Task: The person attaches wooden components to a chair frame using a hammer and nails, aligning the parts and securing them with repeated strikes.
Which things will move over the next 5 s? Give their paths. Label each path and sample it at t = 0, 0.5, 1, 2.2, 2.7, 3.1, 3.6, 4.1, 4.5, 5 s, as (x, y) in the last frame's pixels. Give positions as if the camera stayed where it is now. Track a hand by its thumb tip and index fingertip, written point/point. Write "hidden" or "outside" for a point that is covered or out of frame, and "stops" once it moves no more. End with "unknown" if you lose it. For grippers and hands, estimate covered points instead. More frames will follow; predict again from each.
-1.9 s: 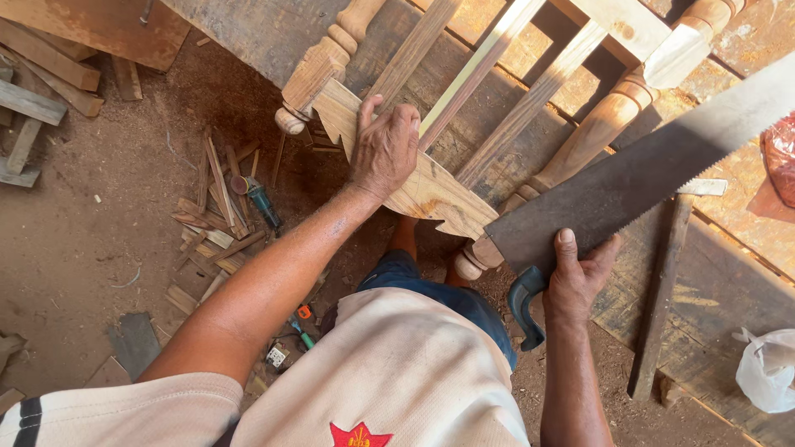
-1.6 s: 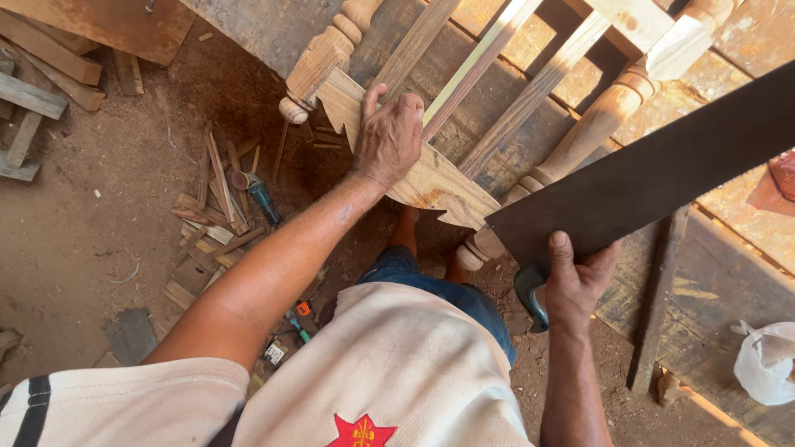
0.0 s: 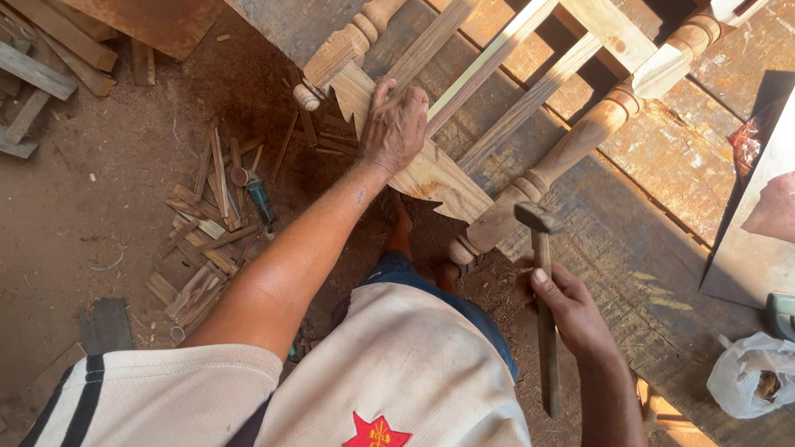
hammer with wooden handle: (545, 304) (541, 299) (541, 297) (558, 281) (555, 277) (537, 293) (541, 296) (554, 305) (558, 303) (528, 291)
left hand: (420, 105)/(418, 102) (418, 102)/(417, 99) (419, 102)/(417, 102) (436, 101)/(431, 94) (437, 97)/(431, 93) stops
right hand: (530, 271)/(520, 267) (533, 250)/(522, 263) (532, 252)/(523, 262) (544, 251)/(540, 251) (530, 288)/(548, 278) (529, 303)/(547, 311) (526, 306)/(543, 315) (529, 312)/(543, 318) (532, 311)/(547, 320) (526, 300)/(538, 313)

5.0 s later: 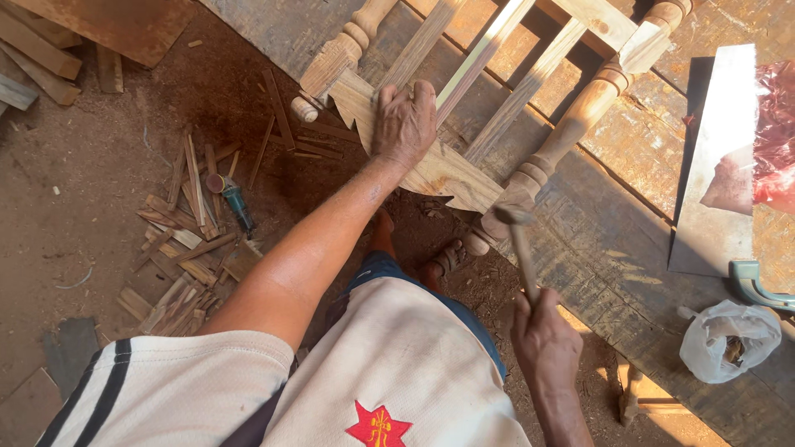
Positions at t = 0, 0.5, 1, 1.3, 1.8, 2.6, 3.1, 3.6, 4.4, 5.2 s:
hammer with wooden handle: (529, 286) (525, 282) (535, 271) (531, 290) (526, 285) (523, 324) (575, 288) (626, 257) (526, 264) (496, 276)
left hand: (431, 97)/(425, 93) (432, 95)/(427, 89) (432, 96)/(428, 89) (434, 98)/(430, 97) (432, 95)/(429, 97) (463, 176)/(474, 178) (507, 186)/(499, 170) (505, 210)/(485, 177) (399, 229)/(405, 202) (380, 185)/(375, 194)
right hand: (531, 293)/(540, 306) (523, 291)/(534, 303) (528, 291)/(542, 304) (531, 293)/(543, 309) (523, 294)/(535, 311) (495, 289)/(509, 299) (542, 262)/(571, 256) (585, 238)/(611, 231) (499, 247)/(508, 251) (470, 255)/(474, 257)

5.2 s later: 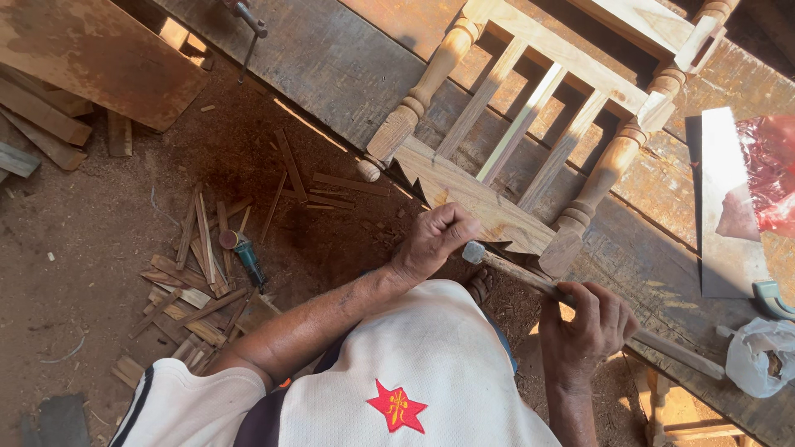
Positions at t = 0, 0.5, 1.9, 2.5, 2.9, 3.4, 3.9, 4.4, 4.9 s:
hammer with wooden handle: (586, 305) (551, 291) (624, 295) (619, 288) (614, 278) (620, 280) (613, 276) stops
wooden chair back frame: (556, 71) (556, 71) (556, 71) (556, 71) (547, 76) (535, 81) (490, 84) stops
left hand: (476, 232)/(466, 240) (383, 213)/(387, 213) (394, 224)/(395, 222) (435, 242)/(439, 242) (453, 228)/(453, 236) (416, 218)/(414, 226) (354, 209)/(358, 211) (373, 221)/(378, 224) (412, 253)/(414, 254)
right hand: (553, 289)/(564, 290) (521, 283)/(549, 281) (607, 279)/(611, 298) (602, 279)/(607, 300) (602, 274)/(606, 293) (606, 274)/(609, 293) (600, 277)/(605, 293) stops

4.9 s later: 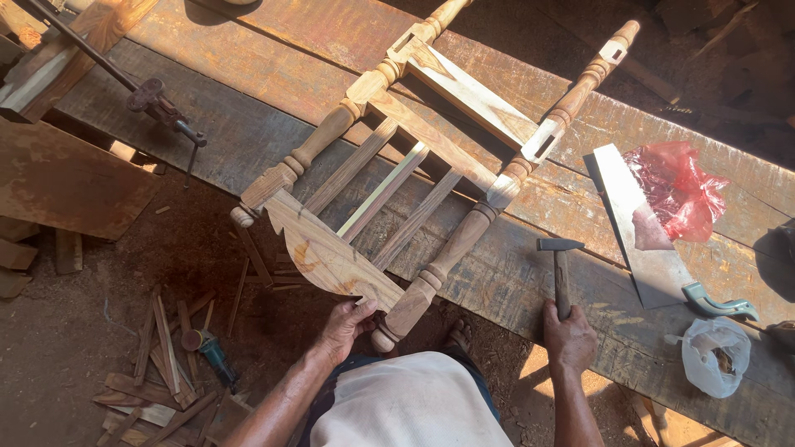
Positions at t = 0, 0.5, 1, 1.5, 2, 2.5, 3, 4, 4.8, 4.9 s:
hammer with wooden handle: (563, 302) (564, 303) (574, 312) (563, 306) (581, 274) (601, 221) (587, 207) (602, 196) (604, 207) (579, 211)
left hand: (372, 305)/(377, 307) (377, 308)/(385, 305) (377, 324)/(381, 325) (405, 270)/(408, 264) (492, 166)/(489, 165) (515, 168)/(511, 169) (517, 173)/(510, 172) (518, 171)/(512, 171) (496, 172)/(506, 154) (496, 171)/(506, 154)
right hand: (551, 302)/(558, 321) (553, 305)/(559, 322) (558, 311)/(569, 327) (550, 305)/(561, 322) (575, 285)/(573, 280) (598, 238)/(596, 254) (588, 223)/(596, 232) (598, 214)/(608, 220) (595, 221)/(604, 228) (582, 224)/(595, 235)

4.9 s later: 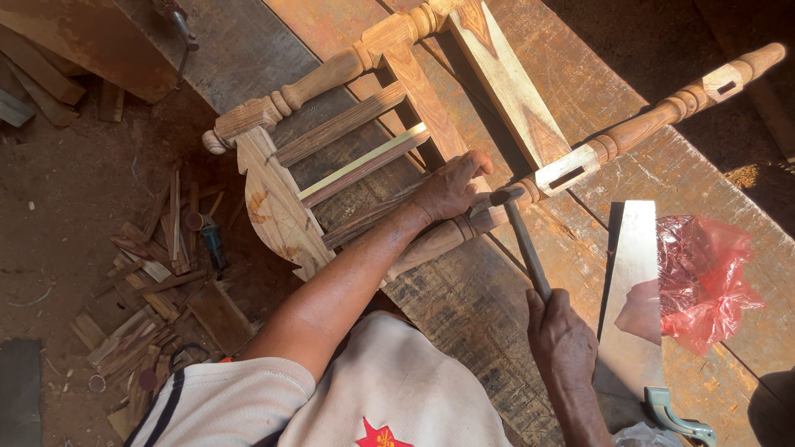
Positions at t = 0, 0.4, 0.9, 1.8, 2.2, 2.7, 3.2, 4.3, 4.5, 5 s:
hammer with wooden handle: (538, 276) (537, 274) (547, 274) (540, 286) (524, 281) (506, 336) (520, 349) stops
left hand: (471, 182)/(486, 167) (470, 181)/(483, 165) (468, 179)/(481, 166) (466, 184)/(479, 171) (470, 182)/(486, 168) (491, 197)/(486, 187) (407, 251)/(419, 229) (463, 334)/(470, 326) (521, 372)/(528, 364) (627, 413)/(634, 441)
right hand: (536, 291)/(550, 308) (533, 293)/(545, 309) (538, 299)/(552, 309) (527, 299)/(537, 315) (519, 298)/(534, 315) (509, 366)/(528, 369) outside outside outside outside

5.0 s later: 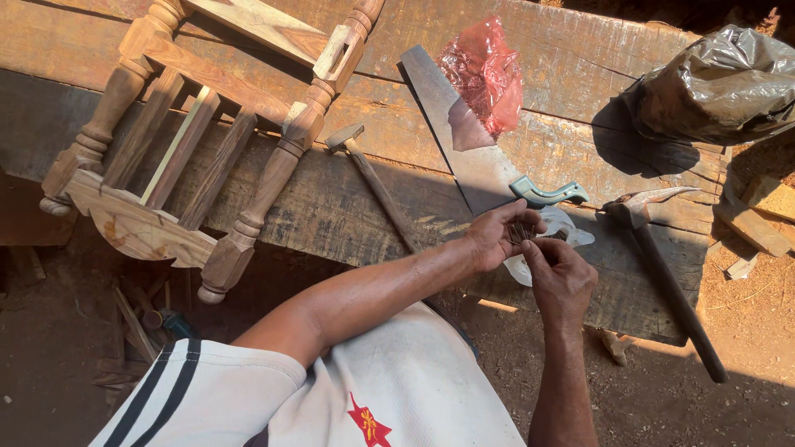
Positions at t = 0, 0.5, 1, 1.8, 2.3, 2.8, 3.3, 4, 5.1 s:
hammer with wooden handle: (389, 206) (389, 206) (389, 206) (398, 178) (405, 192) (376, 162) (356, 157) (360, 153) (366, 153)
bunch of small nails: (519, 232) (481, 209) (434, 175) hidden hidden hidden hidden hidden hidden
left hand: (519, 200)/(536, 218) (480, 185)/(493, 189) (423, 144)/(430, 157) (310, 147)/(315, 153) (292, 102)/(297, 101) (289, 98)/(292, 97) (290, 103)/(292, 101) (292, 103)/(294, 103) (269, 90)/(267, 87)
right hand: (527, 245)/(533, 243) (490, 216)/(493, 210) (431, 179)/(434, 168) (395, 194)/(417, 185) (401, 217)/(415, 209) (367, 192)/(389, 183) (348, 182)/(370, 178) (351, 179)/(374, 183) (347, 173)/(372, 177)

